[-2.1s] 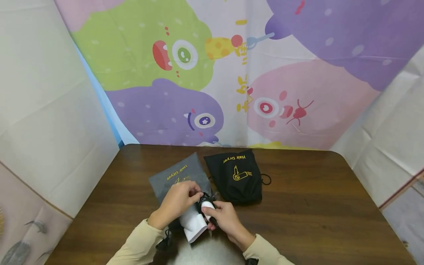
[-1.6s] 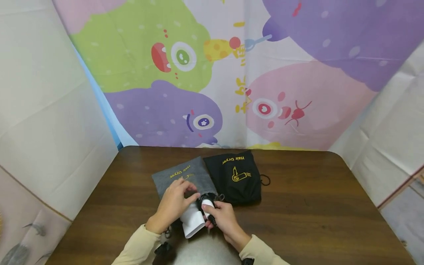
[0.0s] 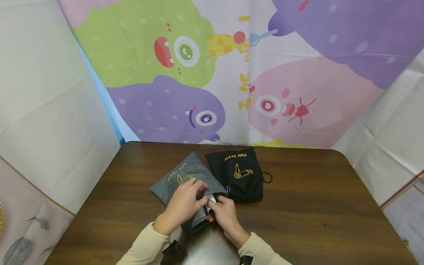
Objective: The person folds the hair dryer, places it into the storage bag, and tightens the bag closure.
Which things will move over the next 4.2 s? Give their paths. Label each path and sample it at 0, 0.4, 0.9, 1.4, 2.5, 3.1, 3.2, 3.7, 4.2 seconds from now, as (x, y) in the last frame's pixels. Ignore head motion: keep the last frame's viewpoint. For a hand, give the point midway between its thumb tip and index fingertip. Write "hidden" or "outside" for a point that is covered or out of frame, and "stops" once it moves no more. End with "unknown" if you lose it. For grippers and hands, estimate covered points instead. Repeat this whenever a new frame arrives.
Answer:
gray drawstring storage bag: (187, 188) (188, 189) (190, 194) stops
left hand: (206, 190) (215, 190) (216, 202) (211, 200) (212, 204) (211, 206) (211, 206) (205, 215) (184, 229)

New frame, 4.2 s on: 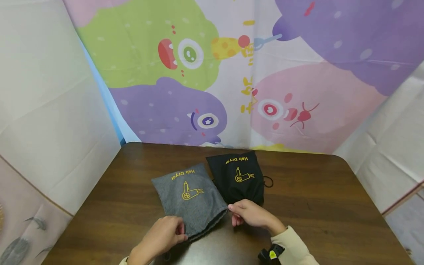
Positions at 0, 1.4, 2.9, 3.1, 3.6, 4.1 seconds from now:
gray drawstring storage bag: (189, 200) (194, 200) (194, 193) stops
left hand: (184, 232) (176, 240) (152, 220) (146, 220) (144, 209) (155, 190)
right hand: (229, 210) (232, 203) (255, 195) (261, 195) (260, 186) (252, 176)

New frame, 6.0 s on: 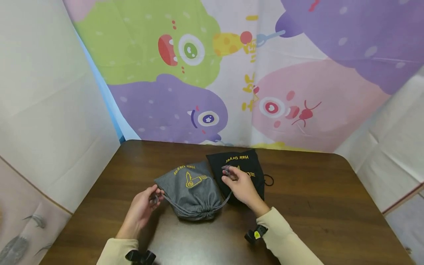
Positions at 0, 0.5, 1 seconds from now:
right hand: (221, 171) (208, 171) unknown

